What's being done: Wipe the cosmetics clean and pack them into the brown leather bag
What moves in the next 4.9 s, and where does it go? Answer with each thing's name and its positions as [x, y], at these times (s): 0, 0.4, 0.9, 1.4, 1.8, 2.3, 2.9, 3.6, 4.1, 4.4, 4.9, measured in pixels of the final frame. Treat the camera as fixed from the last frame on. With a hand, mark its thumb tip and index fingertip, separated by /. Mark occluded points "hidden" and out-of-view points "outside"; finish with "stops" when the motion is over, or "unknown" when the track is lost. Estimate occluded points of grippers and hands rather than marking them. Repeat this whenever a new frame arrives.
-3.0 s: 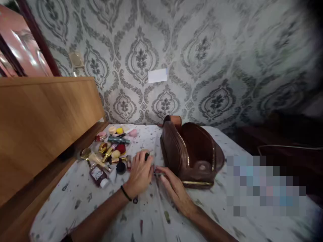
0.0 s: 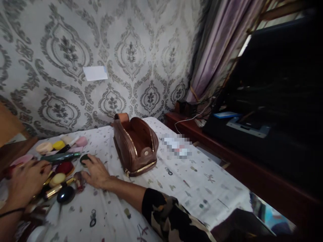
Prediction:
red jar with rose-gold lid: [9, 172] [9, 172] [9, 172] [9, 172] [16, 171] [8, 170] [8, 170] [20, 166] [20, 168] [21, 170] [18, 171]
glass jar with gold lid: [5, 184] [5, 184] [5, 184] [5, 184] [5, 184] [23, 170] [39, 163] stops

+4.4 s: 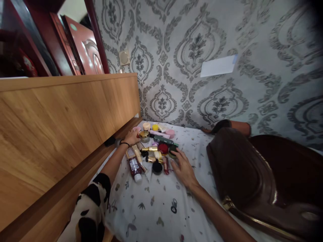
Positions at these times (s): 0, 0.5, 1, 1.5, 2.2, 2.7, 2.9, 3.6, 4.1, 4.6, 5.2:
red jar with rose-gold lid: [138, 135] [138, 135] [146, 140] [177, 182] [182, 178] [187, 180] [189, 182] [197, 191] [194, 195] [189, 187] [197, 185]
white wipe: [148, 174] [148, 174] [148, 174] hidden hidden [175, 170] [188, 179] [178, 178] [177, 180] [177, 178] [186, 181]
left hand: [140, 136]/[138, 132] [140, 138]/[138, 132] [151, 139]/[148, 133] [152, 162]/[150, 163] [147, 159]/[147, 162] [171, 162]/[170, 163] [186, 176]/[185, 173] [184, 181]/[178, 166] [184, 177]/[180, 173] [179, 170]/[185, 170] [186, 185]/[197, 175]
right hand: [172, 160]/[170, 151] [173, 160]/[171, 152] [171, 159]/[168, 153] [181, 168]/[171, 168] [181, 175]/[179, 169] [187, 169]/[183, 169] [189, 168]/[182, 169] [198, 185]/[187, 180] [189, 194]/[184, 181] [189, 185]/[186, 180] [196, 182]/[192, 179]

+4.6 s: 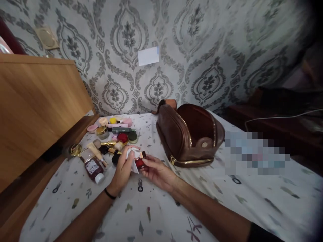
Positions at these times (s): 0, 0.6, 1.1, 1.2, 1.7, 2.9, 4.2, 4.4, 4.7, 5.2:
red jar with rose-gold lid: [141, 161] [146, 157] [148, 156] [145, 158] [147, 155] [150, 154] [148, 155] [148, 156] [149, 155] [150, 158]
white wipe: [133, 159] [140, 157] [141, 158] [136, 155] [145, 161] [146, 163] [136, 159] [135, 159] [144, 163] [137, 160]
left hand: [133, 150]/[139, 149] [141, 161]/[146, 148] [137, 159]/[143, 146] [135, 156]/[138, 144] [141, 164]/[148, 158] [142, 166]/[150, 161] [135, 159]/[141, 153] [135, 158]/[140, 153] [141, 165]/[149, 160] [137, 161]/[142, 155]
right hand: [142, 160]/[141, 157] [147, 154]/[146, 153] [149, 151]/[146, 152] [149, 152]/[144, 153] [150, 151]/[146, 151] [153, 147]/[148, 149] [152, 146]/[146, 155] [151, 147]/[144, 153] [154, 146]/[145, 151] [151, 147]/[148, 153]

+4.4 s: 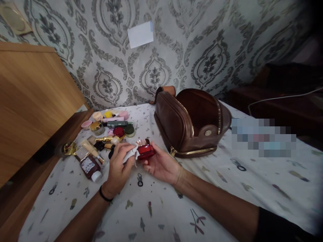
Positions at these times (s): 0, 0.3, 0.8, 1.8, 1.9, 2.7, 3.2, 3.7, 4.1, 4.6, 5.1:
white wipe: [131, 155] [141, 158] [134, 156] [135, 156] [133, 154] [142, 160] [132, 156] [138, 156] [141, 159] [142, 158] [139, 156]
left hand: [131, 154]/[136, 148] [139, 161]/[146, 155] [134, 156]/[139, 150] [135, 156]/[139, 150] [135, 155]/[138, 149] [140, 162]/[148, 156] [134, 155]/[138, 150] [136, 158]/[143, 152] [138, 161]/[147, 156] [138, 161]/[146, 154] [135, 159]/[144, 152]
right hand: [149, 140]/[141, 146] [152, 139]/[143, 145] [149, 140]/[145, 147] [150, 141]/[144, 146] [151, 139]/[143, 145] [152, 137]/[144, 145] [152, 139]/[144, 145] [152, 138]/[143, 142] [145, 146]/[141, 147] [151, 140]/[145, 145] [147, 145]/[144, 148]

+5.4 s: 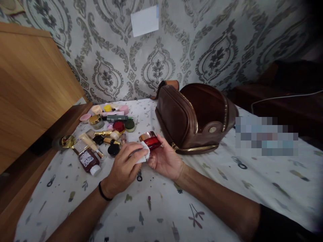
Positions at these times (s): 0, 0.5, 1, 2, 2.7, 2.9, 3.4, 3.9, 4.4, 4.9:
red jar with rose-gold lid: [150, 141] [147, 143] [148, 143] [151, 139] [149, 140] [148, 141] [143, 143] [144, 140] [144, 142] [142, 146]
white wipe: [143, 153] [135, 149] [143, 150] [140, 149] [139, 149] [135, 149] [131, 148] [141, 153] [130, 148] [128, 145]
left hand: [139, 156]/[150, 151] [134, 151]/[142, 143] [137, 155]/[149, 147] [137, 153]/[147, 143] [136, 151]/[142, 141] [134, 149]/[138, 141] [132, 146]/[134, 143] [137, 155]/[146, 155] [130, 148]/[136, 145] [129, 147]/[135, 142]
right hand: [153, 133]/[146, 139] [151, 135]/[147, 141] [148, 138]/[144, 141] [156, 134]/[149, 136] [156, 133]/[150, 137] [153, 133]/[147, 138] [146, 143]/[141, 142] [148, 137]/[142, 139] [150, 134]/[140, 139] [142, 150]/[139, 142]

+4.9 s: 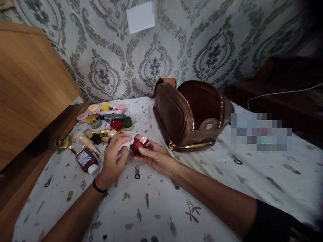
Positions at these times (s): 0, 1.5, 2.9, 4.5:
red jar with rose-gold lid: [139, 145] [137, 146] [137, 143] [144, 160]
white wipe: [125, 143] [128, 149] [123, 145] [136, 166]
left hand: [126, 146]/[132, 140] [140, 153]/[135, 134] [136, 147]/[131, 133] [144, 164]/[149, 148]
right hand: [139, 148]/[136, 141] [141, 143]/[136, 143] [145, 139]/[138, 139] unknown

